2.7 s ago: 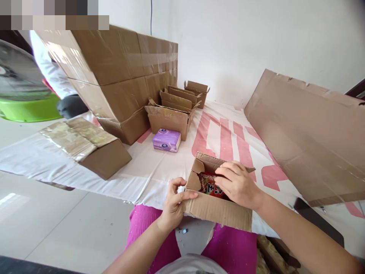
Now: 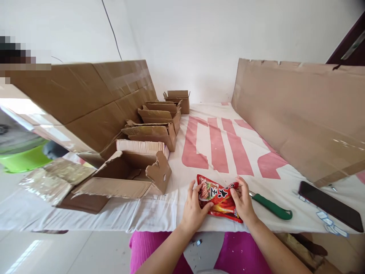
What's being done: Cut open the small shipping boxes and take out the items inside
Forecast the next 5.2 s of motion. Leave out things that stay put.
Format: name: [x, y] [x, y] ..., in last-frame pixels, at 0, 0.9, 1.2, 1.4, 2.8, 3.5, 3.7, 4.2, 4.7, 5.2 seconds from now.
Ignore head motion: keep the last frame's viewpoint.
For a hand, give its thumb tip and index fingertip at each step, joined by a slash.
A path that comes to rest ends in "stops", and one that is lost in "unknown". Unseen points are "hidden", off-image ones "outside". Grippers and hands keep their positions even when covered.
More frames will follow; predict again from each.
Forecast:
small cardboard shipping box: [130, 175] [130, 175] [130, 175] [130, 175] [141, 163] [147, 145] [150, 140] [154, 133] stops
red snack packet: [218, 198] [211, 143] [209, 149] [210, 162] [143, 197] [149, 175] [150, 167] [151, 158] stops
small taped cardboard box: [63, 185] [63, 185] [63, 185] [63, 185] [63, 185] [63, 185] [63, 185] [63, 185] [63, 185] [106, 186]
open empty cardboard box: [149, 134] [149, 134] [149, 134] [149, 134] [149, 134] [149, 134] [160, 117] stops
open empty cardboard box: [159, 116] [159, 116] [159, 116] [159, 116] [159, 116] [159, 116] [159, 116] [166, 105] stops
left hand: [208, 201]/[202, 184] [205, 143]/[202, 142] [201, 150]/[197, 144] [201, 169]/[199, 156] [157, 196]/[146, 181] [162, 177]/[154, 162] [164, 168]/[156, 154] [165, 156]/[152, 147] [139, 167]/[131, 154] unknown
right hand: [233, 188]/[236, 178] [219, 149]/[220, 139] [216, 153]/[218, 146] unknown

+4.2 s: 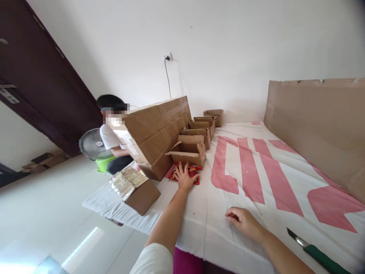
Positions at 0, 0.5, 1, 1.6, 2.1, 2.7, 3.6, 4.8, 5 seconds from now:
small taped cardboard box: [135, 189] [135, 189] [157, 193] [188, 199] [272, 240] [271, 238] [269, 236] [269, 237] [276, 233]
green utility knife: [318, 255] [318, 255] [318, 255] [318, 255] [318, 237] [318, 220] [297, 228] outside outside
left hand: [197, 173]/[187, 163] [177, 180]/[173, 168] unknown
right hand: [228, 217]/[226, 219] [228, 217]/[227, 218] [229, 218]/[226, 218] [228, 216]/[226, 202] [318, 260]/[308, 245] [321, 230]/[305, 203] [319, 242]/[274, 223] unknown

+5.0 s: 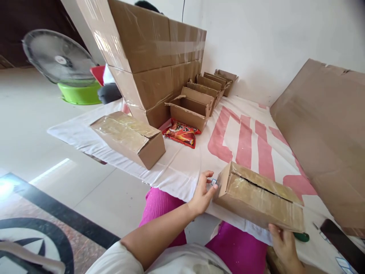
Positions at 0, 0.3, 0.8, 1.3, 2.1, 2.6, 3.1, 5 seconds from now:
small taped cardboard box: [259, 199] [251, 192] [255, 200] [257, 205] [255, 200] [257, 198] [257, 206] [199, 152]
left hand: [216, 184]/[213, 173] [210, 177]/[212, 169] [228, 199]/[229, 198] [227, 212]/[224, 210] [224, 216]/[222, 214] [224, 214]/[224, 211] [221, 225]/[225, 227] [183, 185]/[175, 180]
right hand: [270, 223]/[268, 211] [260, 216]/[257, 207] [283, 242]/[282, 206] [274, 231]/[272, 201] [263, 216]/[259, 206] [302, 212]/[288, 199] [277, 213]/[273, 201] [247, 211]/[257, 196]

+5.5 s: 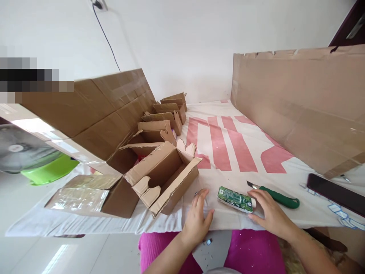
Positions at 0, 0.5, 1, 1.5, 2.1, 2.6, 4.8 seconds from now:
small taped cardboard box: [164, 177] [164, 177] [164, 177] [164, 177] [164, 177] [173, 180] [175, 161]
green and white drink carton: [236, 200] [225, 156] [222, 156] [222, 168] [223, 186] [225, 186] [227, 181]
left hand: [209, 209]/[209, 191] [216, 162]/[215, 148] [216, 161]/[213, 149] [219, 182]/[216, 171] [166, 223]/[164, 223] [154, 209]/[157, 208] [95, 217]/[98, 207]
right hand: [250, 213]/[247, 194] [236, 162]/[233, 150] [231, 160]/[230, 150] [226, 160]/[227, 161] [220, 169]/[216, 171] [217, 169]/[216, 171] [192, 173]/[195, 173]

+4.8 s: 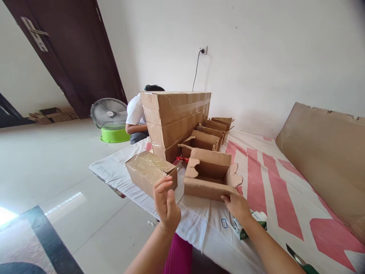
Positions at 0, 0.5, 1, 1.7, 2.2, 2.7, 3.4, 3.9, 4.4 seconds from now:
small taped cardboard box: [211, 175] [198, 172] [200, 163] [200, 152] stops
green and white drink carton: [251, 224] [251, 224] [251, 224] [251, 224] [251, 224] [251, 224] [241, 229] [246, 228] [251, 226]
small taped cardboard box: [149, 172] [149, 172] [149, 172] [149, 172] [149, 172] [168, 180] [192, 190] [193, 195] [197, 194]
left hand: [170, 191]/[173, 185] [200, 195]/[187, 182] [204, 178]/[188, 167] [202, 163]/[196, 155] [171, 170]/[169, 160] unknown
right hand: [225, 195]/[226, 197] [213, 195]/[214, 196] [214, 203]/[213, 200] [213, 205]/[212, 204] [213, 207]/[212, 205] [217, 199]/[214, 200] [241, 239]/[237, 212] [260, 239]/[250, 214] [267, 239]/[258, 215]

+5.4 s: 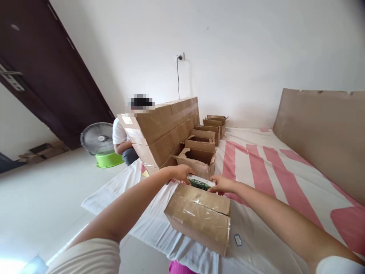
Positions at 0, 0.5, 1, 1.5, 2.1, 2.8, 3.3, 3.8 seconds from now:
green and white drink carton: [201, 183] [190, 177] stops
small taped cardboard box: [200, 217] [200, 217] [252, 237] [288, 258] [290, 257] [279, 253] [289, 259] outside
green utility knife: outside outside outside outside [360, 239] [321, 260] outside hidden
left hand: [192, 184]/[195, 178] [182, 176]/[179, 173] [207, 211]/[217, 208] [243, 244]/[237, 230] [240, 239]/[242, 228] [240, 239]/[242, 225] [240, 249]/[241, 235] outside
right hand: [208, 195]/[208, 185] [209, 184]/[210, 187] [297, 249]/[272, 219] outside/[318, 247] outside/[344, 218] [326, 269]/[281, 241] outside/[363, 251] outside/[331, 266]

